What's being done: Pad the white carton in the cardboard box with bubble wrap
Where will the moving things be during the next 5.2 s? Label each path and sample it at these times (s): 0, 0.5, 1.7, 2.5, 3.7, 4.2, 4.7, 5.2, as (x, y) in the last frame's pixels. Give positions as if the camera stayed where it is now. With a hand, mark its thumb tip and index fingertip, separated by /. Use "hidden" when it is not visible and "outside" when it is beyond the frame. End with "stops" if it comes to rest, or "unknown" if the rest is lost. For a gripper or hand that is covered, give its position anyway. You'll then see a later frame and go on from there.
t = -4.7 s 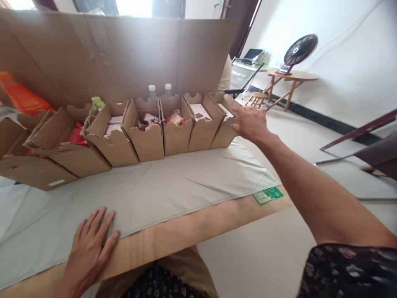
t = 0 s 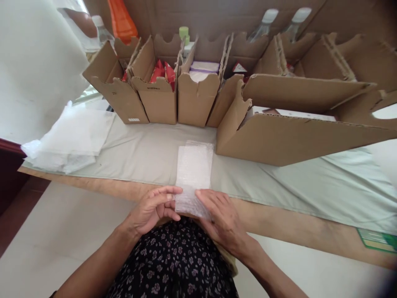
bubble wrap sheet: (194, 180) (194, 173) (191, 182) (218, 203) (252, 96) (250, 109) (247, 112) (253, 114)
left hand: (176, 195)/(182, 193) (185, 194)/(195, 188) (197, 191)/(197, 183) (209, 214)/(214, 197) (246, 125)/(248, 130) (248, 126)/(248, 132) (248, 125)/(249, 131) (246, 127)/(254, 121)
right hand: (202, 212)/(193, 195) (208, 184)/(210, 166) (201, 195)/(196, 189) (231, 209)/(229, 205) (250, 102)/(254, 95) (256, 111)/(264, 118) (250, 116)/(260, 119) (268, 105)/(284, 113)

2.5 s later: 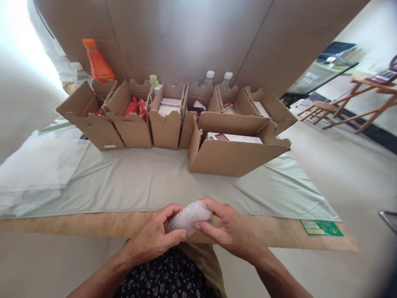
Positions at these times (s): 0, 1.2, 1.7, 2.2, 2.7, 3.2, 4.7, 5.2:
open cardboard box with white carton: (234, 147) (234, 147) (234, 147) (234, 147) (234, 147) (235, 148) (295, 170) (302, 173)
bubble wrap sheet: (189, 217) (203, 125) (203, 135) (201, 137) (205, 138) (204, 138) hidden hidden
left hand: (182, 230)/(186, 212) (200, 147)/(203, 150) (202, 148)/(204, 152) (202, 147)/(204, 151) (200, 149)/(205, 144) (210, 165)/(199, 142) unknown
right hand: (198, 220)/(197, 217) (202, 130)/(204, 125) (208, 136)/(213, 141) (205, 140)/(211, 142) (213, 132)/(223, 138) (252, 164)/(254, 155) (308, 188)/(312, 182) (326, 188)/(319, 181)

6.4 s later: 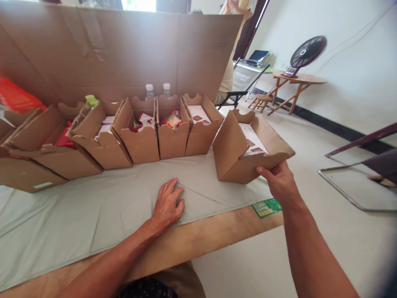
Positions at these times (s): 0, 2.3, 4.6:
open cardboard box with white carton: (248, 149) (214, 124) (207, 124)
open cardboard box with white carton: (201, 124) (167, 224) (170, 224)
right hand: (254, 165)/(264, 153) (225, 196)/(226, 166) (207, 122)/(211, 128)

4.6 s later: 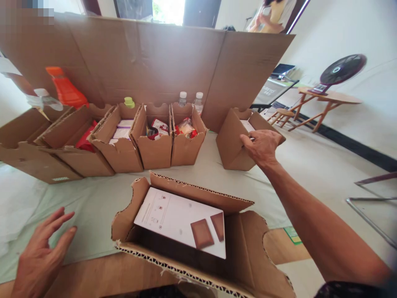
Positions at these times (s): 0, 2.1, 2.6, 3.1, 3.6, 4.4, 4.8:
open cardboard box with white carton: (243, 139) hidden hidden (226, 146) stops
open cardboard box with white carton: (195, 236) hidden hidden (177, 172) stops
bubble wrap sheet: hidden outside outside (57, 283) outside (149, 245) (149, 241)
left hand: (76, 226)/(77, 215) (18, 246)/(29, 227) outside/(3, 222) outside outside (111, 257)/(110, 231) (114, 246)/(109, 240)

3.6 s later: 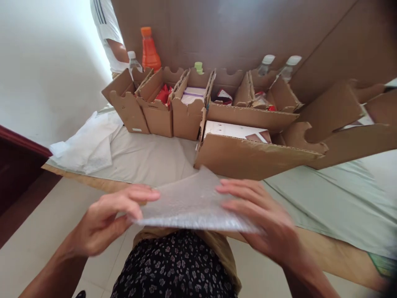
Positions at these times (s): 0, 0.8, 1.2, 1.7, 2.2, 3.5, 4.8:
bubble wrap sheet: (194, 205) (206, 199) (204, 198) (181, 193) (177, 183) (180, 175) (182, 196)
left hand: (136, 214)/(143, 222) (174, 195)/(172, 178) (174, 190)/(170, 185) (165, 166)/(166, 161) (163, 211)/(174, 197) (171, 199)/(177, 190) (184, 203)/(184, 192)
right hand: (231, 210)/(219, 212) (235, 209)/(237, 203) (229, 198)/(235, 194) (200, 222)/(200, 199) (186, 205)/(181, 199) (191, 201)/(183, 190) (194, 204)/(193, 189)

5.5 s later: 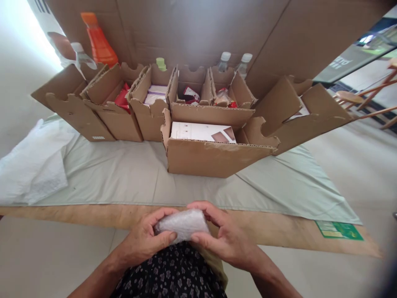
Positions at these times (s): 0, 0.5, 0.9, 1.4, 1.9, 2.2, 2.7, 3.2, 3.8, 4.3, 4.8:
open cardboard box with white carton: (214, 144) (214, 144) (214, 144) (214, 144) (214, 144) (214, 144) (212, 148) (217, 162) (228, 164) (235, 165) (236, 178)
bubble wrap sheet: (183, 224) (219, 169) (245, 131) (243, 137) (243, 141) (242, 141) (244, 143) (257, 156) (251, 167) (262, 171) (269, 172)
left hand: (176, 235)/(181, 218) (165, 210)/(170, 203) (165, 210)/(171, 205) (165, 209)/(172, 206) (166, 210)/(172, 206) (164, 208)/(169, 201) (184, 177)/(175, 149) (177, 199)/(171, 175) (166, 206)/(154, 177) (178, 220)/(171, 188) (190, 242)/(184, 212)

